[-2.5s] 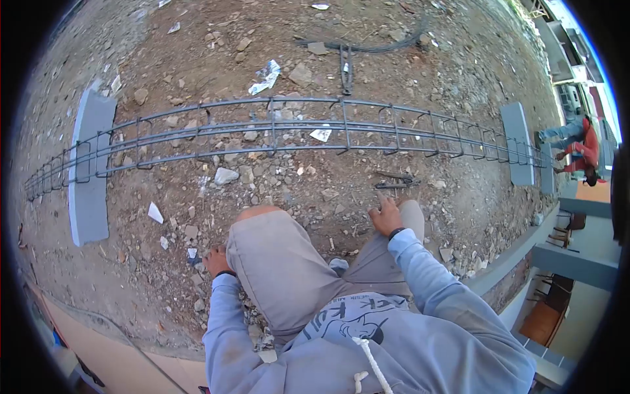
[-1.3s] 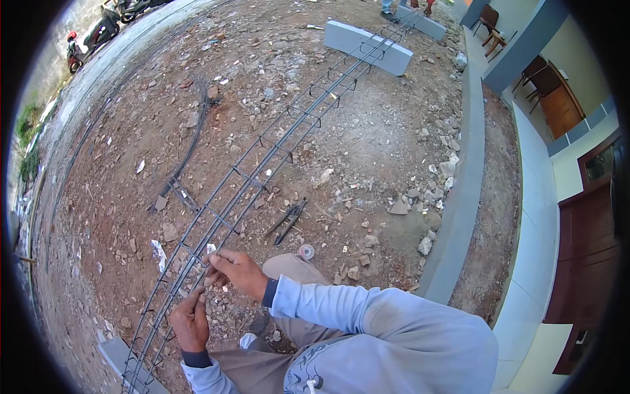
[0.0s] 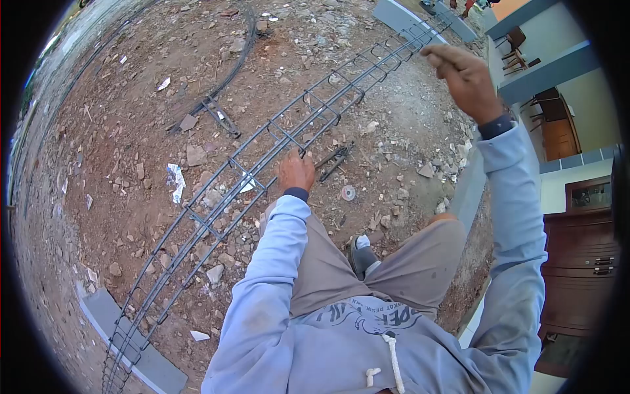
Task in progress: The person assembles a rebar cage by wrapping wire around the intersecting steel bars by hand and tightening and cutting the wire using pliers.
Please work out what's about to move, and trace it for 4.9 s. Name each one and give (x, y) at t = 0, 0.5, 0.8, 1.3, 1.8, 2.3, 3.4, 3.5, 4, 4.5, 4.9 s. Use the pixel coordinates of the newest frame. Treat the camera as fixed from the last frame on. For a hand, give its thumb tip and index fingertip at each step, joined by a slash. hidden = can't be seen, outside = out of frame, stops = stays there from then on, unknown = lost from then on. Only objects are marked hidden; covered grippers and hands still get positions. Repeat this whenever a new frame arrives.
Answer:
thin tie wire: (359, 98) (318, 156) (305, 153) (303, 150) (299, 152) (300, 152) (299, 159) stops
left hand: (308, 155)/(297, 150) (304, 148)/(296, 155) (303, 150)/(296, 154) (303, 150)/(293, 140) (302, 150)/(297, 144) (301, 150)/(297, 143) (302, 165)/(293, 158) (303, 164)/(293, 158) (294, 162)/(287, 159) (290, 152)/(288, 152) (291, 152)/(294, 160)
right hand: (432, 61)/(427, 54) (336, 170)/(333, 167) (314, 161)/(308, 157) (306, 154)/(299, 146) (304, 157)/(303, 154) (305, 156)/(303, 154) (302, 158)/(305, 158) (301, 155)/(307, 156) (298, 152)/(307, 165) (298, 152)/(302, 156) (298, 153)/(301, 158)

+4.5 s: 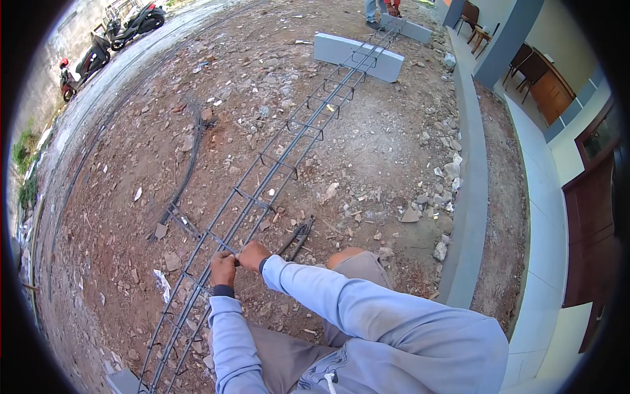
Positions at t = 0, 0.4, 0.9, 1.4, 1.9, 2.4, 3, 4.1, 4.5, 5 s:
left hand: (232, 256)/(232, 255) (233, 255)/(239, 262) (235, 256)/(236, 260) (234, 257)/(233, 259) (230, 254)/(232, 255) (232, 256)/(232, 257) (231, 253)/(232, 253) (235, 271)/(235, 254) stops
right hand: (236, 255)/(246, 256) (237, 256)/(245, 258) (238, 256)/(246, 259) (237, 256)/(244, 258) (238, 260)/(245, 261) (241, 261)/(246, 262) (242, 261)/(246, 262) (251, 261)/(253, 259) (249, 272)/(251, 268) (251, 248)/(262, 252)

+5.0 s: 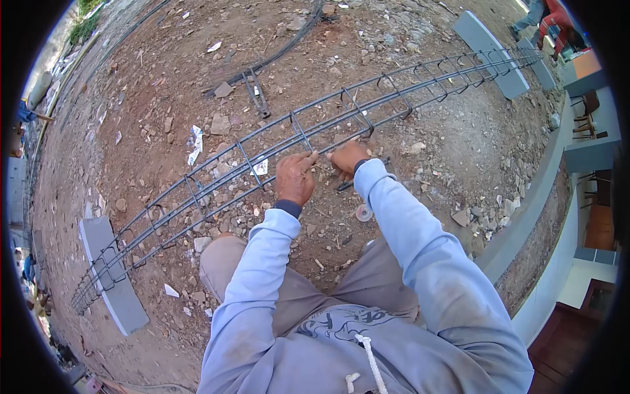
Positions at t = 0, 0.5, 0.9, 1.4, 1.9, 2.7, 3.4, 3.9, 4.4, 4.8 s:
dark steel pliers: (349, 182) (349, 182) (368, 169) (384, 184) (347, 158) (346, 149) (349, 188) (351, 179) (357, 187) (356, 174)
thin tie wire: (323, 155) (314, 161) (318, 161) (323, 162) (326, 167) (329, 169) (322, 159) hidden hidden hidden
left hand: (305, 169)/(315, 155) (305, 159)/(301, 161) (313, 159)/(321, 163) (316, 155)/(320, 168) (320, 162)/(324, 162) (321, 163)/(324, 157) (324, 160)/(342, 155) (340, 155)/(347, 160) (334, 158)/(345, 158) (339, 151)/(347, 146)
right hand: (328, 154)/(335, 164) (356, 169)/(368, 174) (357, 167)/(363, 172) (390, 164)/(391, 169) (365, 181)/(365, 168) (366, 149)/(357, 128) (346, 194)/(355, 208) (363, 216)/(377, 179) (361, 208)/(367, 216) (373, 198)/(386, 170)

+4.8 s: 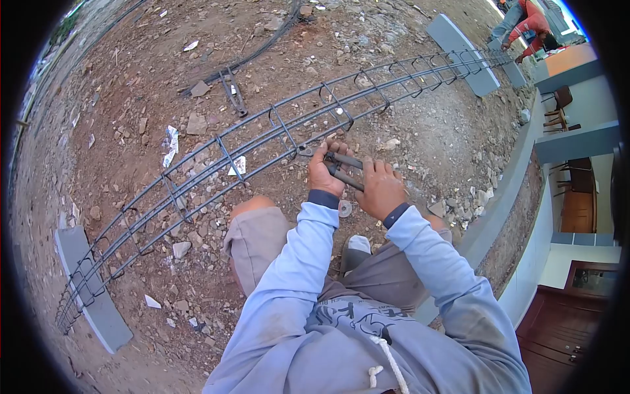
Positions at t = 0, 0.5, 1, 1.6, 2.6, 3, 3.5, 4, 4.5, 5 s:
dark steel pliers: (342, 166) (338, 169) (342, 176) (341, 168) (339, 171) (338, 183) (330, 185) (338, 175) (338, 174) (345, 175)
left hand: (322, 145)/(329, 140) (312, 148)/(328, 155) (312, 148)/(329, 146) (317, 148)/(325, 150) (312, 144)/(328, 153) (305, 154)/(323, 160) (303, 159)/(314, 161) (315, 149)/(322, 151) (317, 147)/(328, 153) (316, 144)/(334, 145)
right hand: (359, 190)/(370, 161) (360, 188)/(366, 186) (349, 197)/(360, 195) (362, 186)/(368, 171) (358, 194)/(365, 176) (354, 200)/(356, 183) (350, 197)/(351, 175) (356, 192)/(357, 172) (348, 193)/(355, 182) (348, 187)/(356, 197)

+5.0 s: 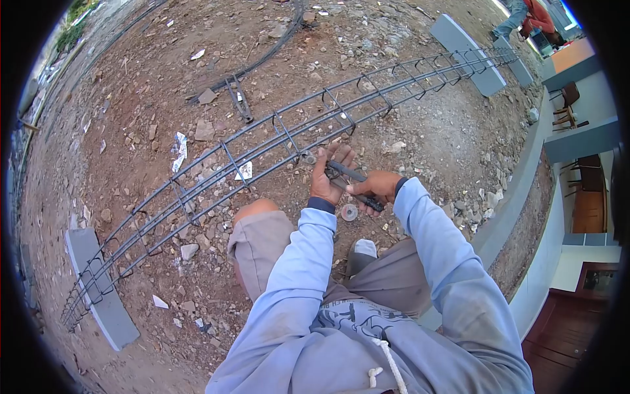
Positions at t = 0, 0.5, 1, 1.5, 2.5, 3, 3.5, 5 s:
dark steel pliers: (345, 178) (340, 174) (335, 182) (336, 178) (331, 182) (331, 180) (319, 185) (421, 156)
left hand: (317, 148)/(334, 149) (317, 146)/(328, 155) (312, 148)/(326, 152) (314, 146)/(323, 156) (314, 151)/(321, 159) (314, 149)/(320, 155) (312, 151)/(320, 153) (356, 133)/(364, 136)
right hand: (348, 189)/(358, 200) (362, 190)/(369, 177) (343, 196)/(350, 214) (353, 201)/(363, 181) (352, 198)/(357, 189) (345, 204)/(357, 188) (345, 196)/(348, 194) (376, 159)/(377, 155)

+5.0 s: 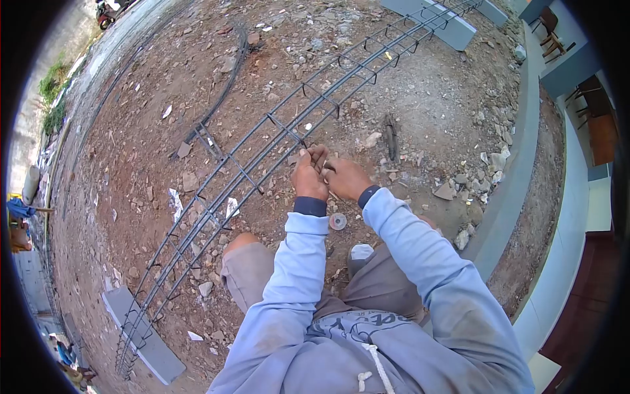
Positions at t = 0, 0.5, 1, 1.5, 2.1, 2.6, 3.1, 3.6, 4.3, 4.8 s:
thin tie wire: (323, 165) (318, 150) (304, 143) (300, 142) (301, 143) (301, 143) (300, 141) (301, 146) (293, 149) (294, 147)
left hand: (301, 151)/(311, 152) (290, 142)/(286, 144) (299, 139)/(291, 135) (296, 143)/(290, 133) (297, 143)/(294, 136) (298, 142)/(295, 135) (299, 130)/(299, 138) (301, 148)/(297, 155) (299, 154)/(291, 151) (299, 153)/(291, 158)
right hand: (327, 172)/(330, 165) (345, 159)/(343, 152) (313, 147)/(307, 144) (305, 142)/(303, 141) (305, 147)/(304, 143) (305, 149)/(306, 147) (305, 145)/(309, 145) stops

